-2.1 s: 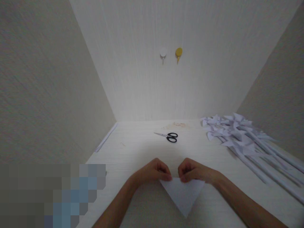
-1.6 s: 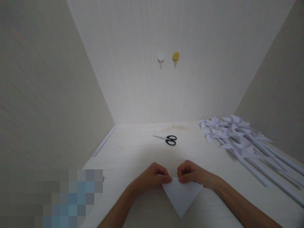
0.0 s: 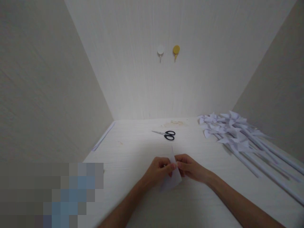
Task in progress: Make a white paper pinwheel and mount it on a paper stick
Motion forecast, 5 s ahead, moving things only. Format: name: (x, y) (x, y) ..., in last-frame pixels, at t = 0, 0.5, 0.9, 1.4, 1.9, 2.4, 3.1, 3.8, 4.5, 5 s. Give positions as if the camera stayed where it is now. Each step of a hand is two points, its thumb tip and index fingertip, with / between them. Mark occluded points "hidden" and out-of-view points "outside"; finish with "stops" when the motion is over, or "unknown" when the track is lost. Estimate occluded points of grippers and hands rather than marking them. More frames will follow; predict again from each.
white paper square: (173, 175) (172, 179) (175, 177) (172, 166) (167, 160) (166, 160) (170, 165) stops
left hand: (176, 165)/(171, 176) (176, 161)/(174, 178) (167, 163)/(164, 169) (169, 164)/(167, 154) (165, 161)/(165, 152) (164, 161)/(166, 155) (173, 171)/(169, 175) (169, 154)/(167, 162) (171, 155)/(171, 162) (171, 155)/(169, 164)
right hand: (176, 165)/(177, 171) (173, 170)/(173, 178) (177, 169)/(180, 170) (177, 155)/(179, 156) (183, 160)/(176, 165) (177, 166)/(175, 168) (172, 160)/(175, 162) (173, 155)/(177, 162) stops

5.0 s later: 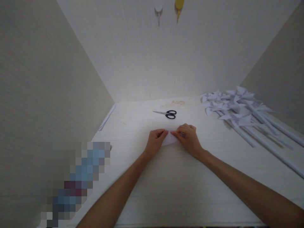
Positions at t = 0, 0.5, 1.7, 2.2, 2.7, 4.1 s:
white paper square: (169, 138) (165, 129) (168, 131) (174, 124) (172, 124) (166, 123)
left hand: (169, 131)/(168, 139) (160, 125)/(163, 130) (161, 124)/(164, 130) (176, 131)/(176, 134) (173, 129)/(173, 134) (169, 127)/(170, 136)
right hand: (172, 130)/(176, 138) (169, 134)/(171, 128) (170, 134)/(174, 140) (175, 129)/(176, 135) (173, 130)/(175, 136) (180, 125)/(183, 130)

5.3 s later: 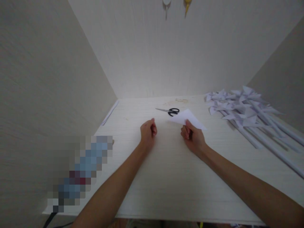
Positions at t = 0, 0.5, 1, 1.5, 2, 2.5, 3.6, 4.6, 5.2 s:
white paper square: (187, 118) (175, 122) (157, 115) (159, 115) (155, 112) (161, 97) (170, 102) stops
black-handled scissors: (169, 111) (169, 111) (169, 111) (170, 110) (176, 112) (177, 130) stops
left hand: (156, 119)/(156, 128) (172, 126)/(169, 136) (156, 118)/(159, 121) (160, 121)/(160, 121) (156, 117)/(156, 118) (161, 103)/(162, 103) (170, 107)/(170, 108) stops
right hand: (185, 120)/(190, 133) (179, 125)/(189, 137) (187, 118)/(188, 121) (174, 113)/(172, 111) (178, 114)/(181, 118) (176, 135)/(176, 145) (171, 140)/(180, 148) stops

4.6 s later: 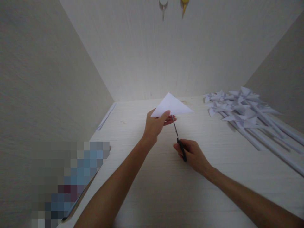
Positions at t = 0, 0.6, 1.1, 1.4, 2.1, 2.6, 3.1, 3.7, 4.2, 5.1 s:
white paper square: (171, 106) (170, 107) (170, 107) (160, 103) (144, 111) (147, 112) (150, 112) (164, 130) (164, 130) (166, 135)
black-handled scissors: (178, 138) (178, 138) (178, 138) (177, 134) (165, 113) stops
left hand: (171, 111)/(170, 112) (170, 112)/(170, 111) (170, 111)/(169, 111) (161, 108)/(160, 109) (146, 115)/(146, 115) (149, 115)/(148, 115) (151, 116)/(151, 116) (166, 135)/(166, 134) (165, 134)/(165, 135) (163, 132)/(165, 130)
right hand: (172, 146)/(182, 153) (172, 146)/(182, 154) (172, 145)/(182, 153) (172, 143)/(180, 146) (170, 116)/(170, 113) (168, 114)/(168, 112) (172, 110)/(172, 108) (173, 131)/(169, 124) (174, 131)/(172, 123) (174, 131)/(178, 130)

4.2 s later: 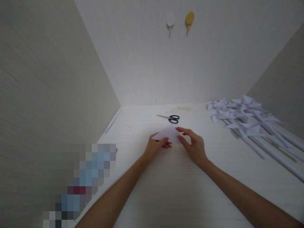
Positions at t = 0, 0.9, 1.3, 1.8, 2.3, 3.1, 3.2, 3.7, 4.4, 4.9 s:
white paper square: (169, 134) (171, 139) (171, 140) (171, 140) (172, 142) (170, 136) (167, 133) (164, 134) (164, 135) (162, 127)
left hand: (170, 138)/(169, 139) (168, 137)/(170, 134) (168, 134)/(169, 136) (169, 135)/(172, 136) (174, 143)/(174, 138) (169, 136)/(168, 135) (166, 133)/(164, 133) (164, 134)/(162, 133) (161, 130)/(162, 135) (156, 130)/(156, 131)
right hand: (179, 136)/(177, 128) (178, 136)/(182, 134) (179, 134)/(181, 138) (178, 134)/(183, 140) (178, 135)/(181, 140) (178, 135)/(180, 138) (175, 137)/(179, 138) (178, 144)/(171, 144) (173, 145)/(177, 145) (169, 137)/(176, 138)

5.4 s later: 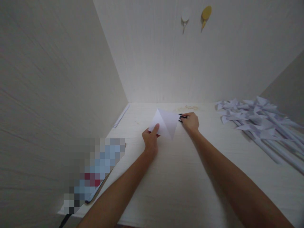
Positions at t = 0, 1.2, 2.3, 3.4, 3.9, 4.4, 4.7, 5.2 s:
white paper square: (164, 123) (188, 114) (176, 101) (177, 104) stops
black-handled scissors: (181, 117) (220, 126) (193, 136) stops
left hand: (159, 124)/(158, 126) (182, 113)/(180, 115) (171, 102)/(170, 105) (172, 104)/(172, 106) (173, 104)/(173, 106) stops
right hand: (182, 118)/(182, 116) (195, 126)/(197, 129) (181, 143)/(188, 152) stops

